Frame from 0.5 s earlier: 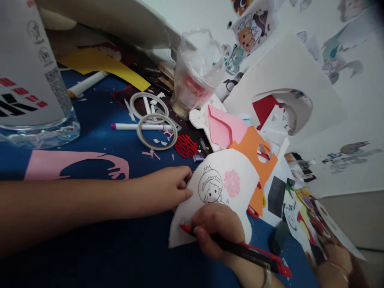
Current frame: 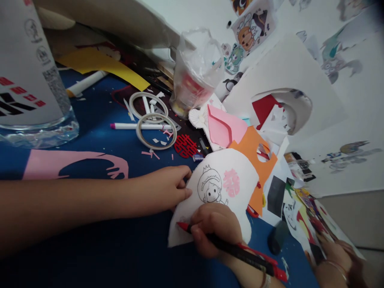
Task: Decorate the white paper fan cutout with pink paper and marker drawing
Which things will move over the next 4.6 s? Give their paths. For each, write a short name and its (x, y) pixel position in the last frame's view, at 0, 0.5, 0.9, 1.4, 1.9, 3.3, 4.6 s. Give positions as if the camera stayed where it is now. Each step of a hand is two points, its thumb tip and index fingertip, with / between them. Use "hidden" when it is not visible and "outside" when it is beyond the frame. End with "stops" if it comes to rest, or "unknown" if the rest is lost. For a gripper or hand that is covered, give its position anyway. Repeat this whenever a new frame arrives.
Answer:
red and black pen: (233, 250) (235, 249) (249, 254) (242, 247) (242, 247) (242, 244) (239, 241)
right hand: (194, 229)/(202, 242) (196, 227)/(205, 242) (211, 221)/(218, 239) (205, 217)/(212, 234) (204, 216)/(212, 234) (205, 215)/(215, 232) (203, 216)/(210, 230)

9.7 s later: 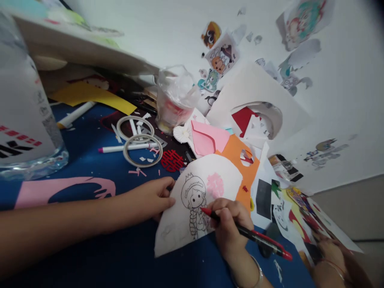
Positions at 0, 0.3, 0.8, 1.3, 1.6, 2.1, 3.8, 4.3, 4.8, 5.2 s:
red and black pen: (246, 232) (261, 232) (232, 232) (212, 240) (212, 237) stops
white paper fan cutout with girl drawing: (199, 202) (201, 194) (202, 195) (206, 203) (203, 202) stops
left hand: (181, 204)/(178, 195) (184, 187)/(181, 180) (187, 191)/(182, 186) (186, 200)/(183, 197) (183, 200)/(182, 198) (182, 201)/(182, 198) (179, 199)/(181, 198) stops
right hand: (222, 209)/(223, 225) (238, 201)/(237, 216) (206, 214)/(209, 206) (181, 220)/(193, 238) (180, 220)/(192, 237) (179, 221)/(191, 237) (183, 219)/(192, 235) (183, 217)/(190, 235) stops

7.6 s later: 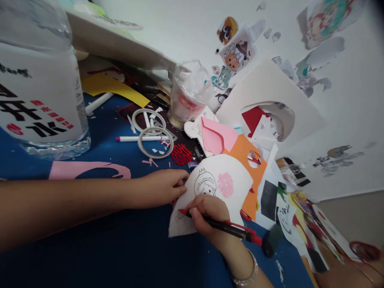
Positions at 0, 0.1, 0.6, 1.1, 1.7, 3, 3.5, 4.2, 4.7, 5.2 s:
red and black pen: (221, 226) (221, 225) (222, 225) (219, 228) (225, 224) (223, 221) stops
right hand: (194, 208)/(200, 224) (194, 207)/(199, 223) (194, 208)/(201, 224) (188, 214)/(196, 227) (198, 206)/(204, 222) (198, 205)/(202, 220) (197, 205)/(203, 221) (198, 204)/(200, 219) stops

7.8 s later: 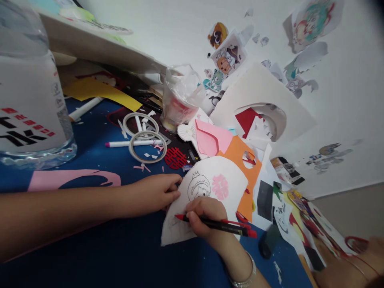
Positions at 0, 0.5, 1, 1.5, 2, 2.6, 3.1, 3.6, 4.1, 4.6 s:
red and black pen: (217, 225) (216, 224) (256, 217) (295, 216) (281, 221) (221, 232) (221, 232) (241, 221) hidden hidden
white paper fan cutout with girl drawing: (203, 198) (203, 198) (206, 198) (208, 190) (219, 182) (214, 200) (207, 198) (209, 199) (208, 203) (209, 202)
left hand: (185, 196)/(184, 195) (184, 195)/(183, 195) (187, 193)/(190, 189) (186, 165)/(189, 163) (191, 170)/(198, 160) (195, 199)/(202, 186) (189, 200)/(198, 188) (192, 194)/(199, 184) (189, 200)/(198, 187) (191, 197)/(202, 187)
right hand: (190, 212)/(196, 227) (189, 211)/(196, 227) (233, 193)/(233, 208) (275, 187)/(271, 200) (260, 191)/(254, 197) (193, 213)/(195, 229) (189, 213)/(196, 230) (211, 204)/(214, 217) unknown

